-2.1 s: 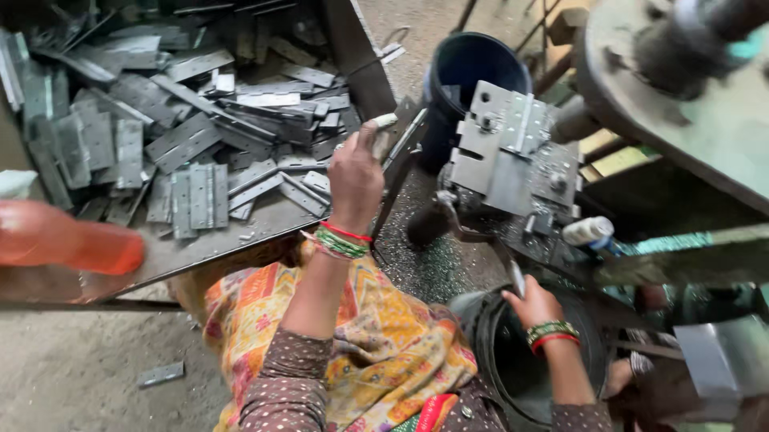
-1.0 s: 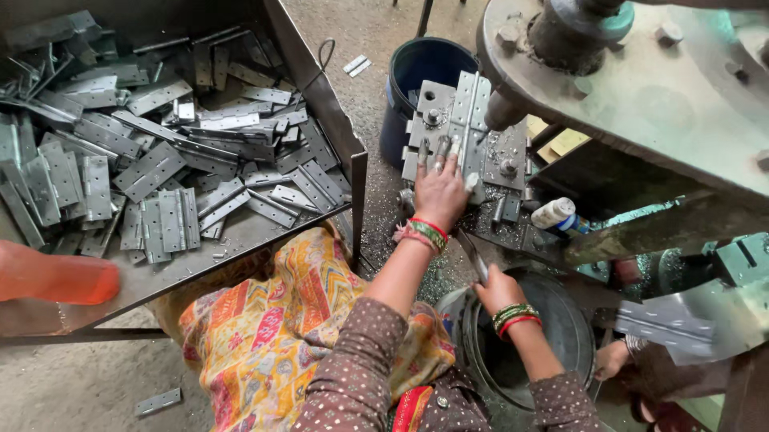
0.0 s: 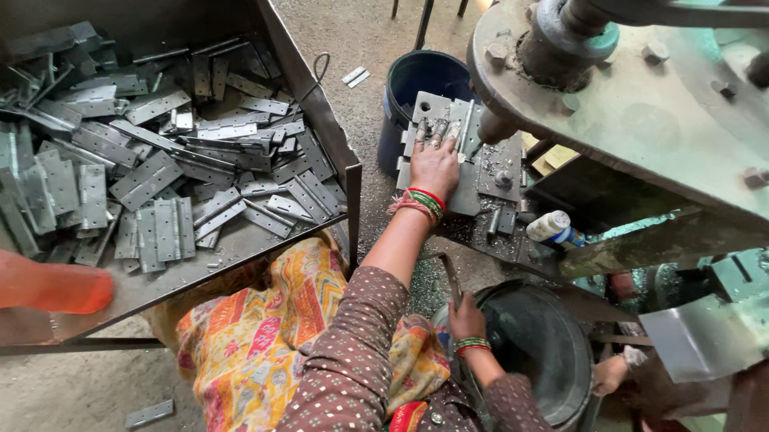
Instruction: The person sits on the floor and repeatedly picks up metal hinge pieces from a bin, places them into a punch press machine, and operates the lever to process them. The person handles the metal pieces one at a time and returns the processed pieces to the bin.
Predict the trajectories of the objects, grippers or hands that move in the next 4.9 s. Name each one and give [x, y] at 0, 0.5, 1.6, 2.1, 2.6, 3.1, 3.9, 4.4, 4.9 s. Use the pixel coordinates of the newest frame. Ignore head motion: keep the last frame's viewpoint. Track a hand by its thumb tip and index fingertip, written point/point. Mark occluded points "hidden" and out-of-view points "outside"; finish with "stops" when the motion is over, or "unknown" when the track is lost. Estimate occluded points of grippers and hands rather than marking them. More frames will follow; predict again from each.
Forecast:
metal press lever handle: [454, 286] [472, 275] [455, 287] [454, 286] [459, 284] [476, 281] [501, 266] [475, 270] [473, 268]
steel hinge: [465, 127] [457, 209] [458, 176] [459, 160] [463, 141] [463, 131] stops
steel hinge: [175, 229] [175, 229] [175, 229] [175, 229] [175, 229] [175, 229] [186, 222] [305, 177] [455, 191]
left hand: [449, 154]/[452, 150] [451, 233]/[454, 219] [458, 198]/[449, 184] [455, 187]/[450, 176] [452, 178]/[452, 172] [409, 189]/[407, 169] [215, 231]/[210, 230] [311, 197]/[298, 193] [473, 225]/[450, 201]
right hand: [450, 299]/[464, 295] [462, 296]/[482, 291] [451, 299]/[466, 293] [450, 299]/[462, 296] [452, 299]/[468, 293] [467, 301]/[484, 305] [496, 291]/[512, 291] [468, 292]/[487, 288] [462, 292]/[484, 288]

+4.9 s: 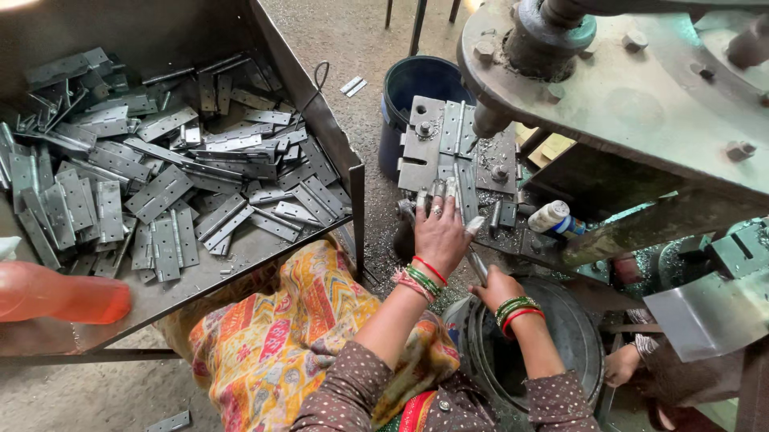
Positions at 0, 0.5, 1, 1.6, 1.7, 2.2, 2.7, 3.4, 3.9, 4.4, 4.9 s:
metal press lever handle: [478, 264] [461, 278] [463, 279] [471, 274] [459, 281] [476, 265] [476, 265] [459, 278] [464, 277] [459, 278] [465, 277]
steel hinge: [455, 186] [455, 167] [455, 155] [458, 130] [461, 126] [458, 210] [456, 171] [457, 173] [457, 157] [455, 158] [459, 138]
left hand: [475, 220]/[451, 197] [460, 200]/[448, 185] [450, 185]/[445, 176] [449, 161]/[448, 162] [451, 156]/[449, 156] [455, 227]/[453, 213] [463, 181]/[454, 167] [455, 201]/[448, 188] [450, 188]/[447, 177] [453, 190]/[448, 179] [451, 177]/[448, 170]
right hand: [469, 288]/[490, 282] [460, 295]/[473, 291] [459, 295]/[471, 290] [467, 296]/[481, 294] [458, 296]/[471, 291] [468, 287]/[488, 281] [469, 286]/[490, 282] [458, 297]/[471, 290] [457, 291]/[472, 289] [456, 293]/[470, 287] [459, 296]/[474, 293]

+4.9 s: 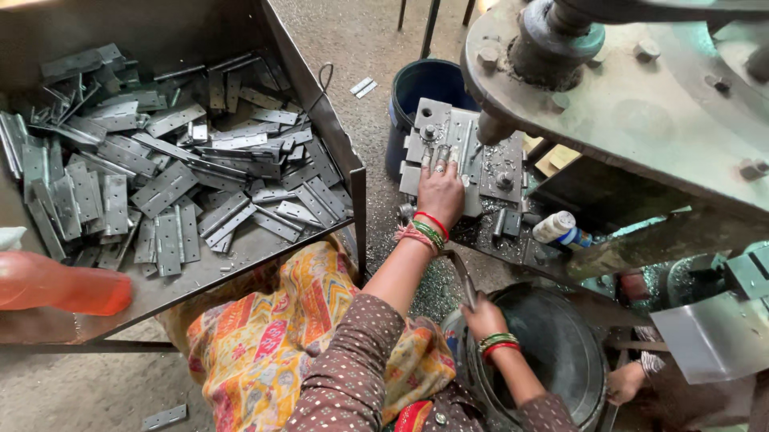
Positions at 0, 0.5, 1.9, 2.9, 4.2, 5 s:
metal press lever handle: [467, 284] [482, 283] [480, 271] [463, 285] [475, 276] [475, 273]
steel hinge: [225, 220] [225, 220] [461, 200] [461, 159] [460, 194] [443, 187]
left hand: [456, 182]/[453, 175] [428, 187]/[424, 174] [476, 236]/[456, 208] [457, 189]/[453, 176] [451, 227]/[450, 209] [456, 217]/[435, 188]
right hand: [461, 303]/[476, 301] [472, 303]/[487, 300] [469, 292]/[494, 290] [458, 303]/[471, 299] [467, 298]/[488, 295] [464, 294]/[487, 292]

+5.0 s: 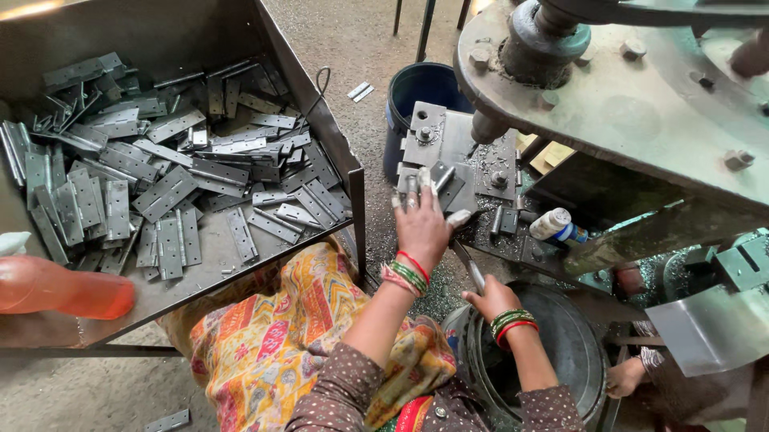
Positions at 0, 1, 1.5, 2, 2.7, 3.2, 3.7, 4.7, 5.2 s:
metal press lever handle: [473, 271] [461, 288] [462, 289] [466, 285] [484, 283] [503, 272] [501, 271] [476, 273] [473, 267]
steel hinge: [440, 186] [457, 161] [460, 147] [460, 135] stops
steel hinge: [242, 235] [242, 235] [242, 235] [242, 235] [242, 235] [242, 227] [246, 226] [394, 152] [446, 192]
left hand: [454, 216]/[432, 188] [455, 185]/[448, 172] [457, 184]/[453, 175] [453, 171]/[453, 168] [427, 187]/[422, 171] [253, 230]/[232, 228] [259, 239]/[237, 227] [383, 191]/[388, 174] [455, 222]/[434, 196]
right hand: [463, 293]/[486, 290] [457, 302]/[472, 300] [455, 300]/[470, 297] [459, 303]/[474, 302] [473, 301]/[492, 305] [491, 291]/[514, 297] [491, 291]/[511, 295] [466, 291]/[489, 292] [463, 290]/[486, 290]

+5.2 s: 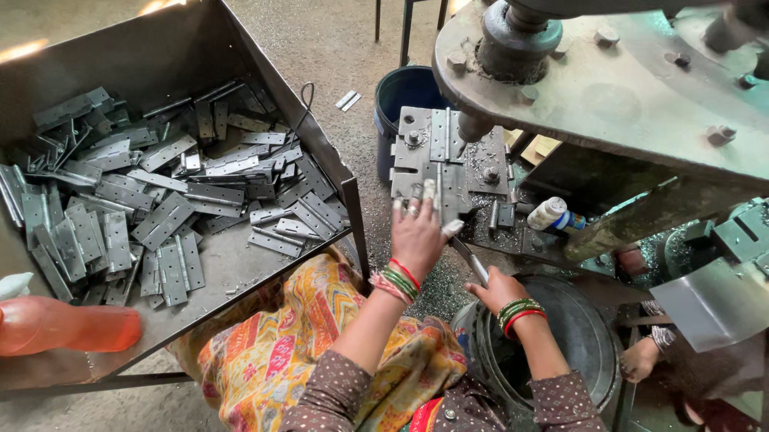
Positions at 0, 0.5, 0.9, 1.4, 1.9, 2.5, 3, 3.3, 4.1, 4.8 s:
metal press lever handle: [475, 264] [475, 269] [473, 273] [476, 272] [475, 274] [474, 269] [474, 269] [473, 268] [469, 283] [464, 284]
steel hinge: [440, 192] [448, 173] [445, 171] [449, 151] [446, 136] [450, 196] [418, 171] [432, 171] [443, 175] [447, 162]
left hand: [453, 220]/[430, 197] [454, 210]/[442, 196] [444, 197]/[439, 185] [446, 186]/[442, 179] [441, 166]/[439, 165] [447, 221]/[445, 207] [454, 183]/[448, 173] [434, 195]/[418, 177] [439, 202]/[436, 192] [445, 193]/[438, 182]
right hand: [467, 287]/[491, 285] [469, 291]/[488, 290] [471, 298]/[486, 294] [471, 297]/[489, 294] [471, 300]/[487, 299] [466, 291]/[488, 287] [465, 290]/[487, 287] [465, 289]/[487, 285] [463, 300]/[476, 295] [461, 298]/[474, 296]

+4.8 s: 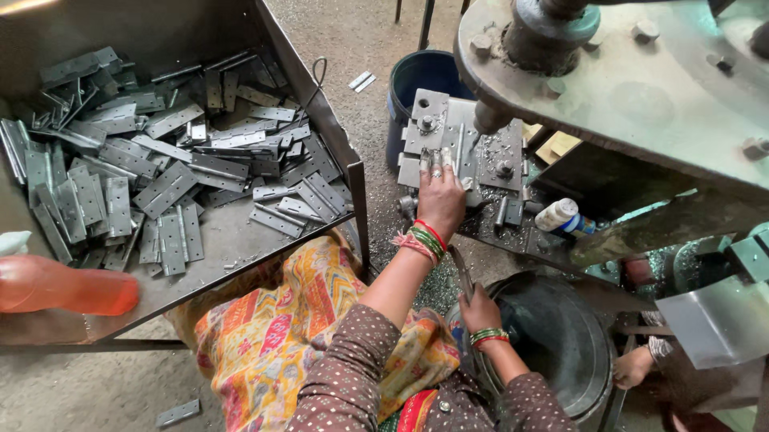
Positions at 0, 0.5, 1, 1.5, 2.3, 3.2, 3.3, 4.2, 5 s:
metal press lever handle: [464, 278] [466, 276] [471, 278] [516, 261] [519, 257] [480, 261] [480, 259] [466, 277] [480, 263]
steel hinge: [459, 152] [462, 137] [463, 125] [461, 124] [461, 124] [461, 124] [461, 124] [462, 101] hidden
steel hinge: [180, 239] [180, 239] [180, 239] [173, 235] [202, 246] [445, 179] [455, 186] [461, 148] [460, 127]
left hand: [454, 185]/[448, 173] [455, 174]/[453, 169] [457, 166]/[454, 159] [227, 214]/[181, 214] [224, 250]/[205, 243] [458, 202]/[439, 176] [465, 210]/[452, 189] [457, 174]/[450, 161] [456, 160]/[454, 159]
right hand: [460, 292]/[473, 291] [460, 292]/[475, 292] [465, 295]/[480, 294] [502, 281]/[522, 279] [508, 280]/[528, 281] [469, 281]/[492, 278] [468, 279]/[493, 276] [461, 292]/[477, 289] [473, 289]/[490, 289]

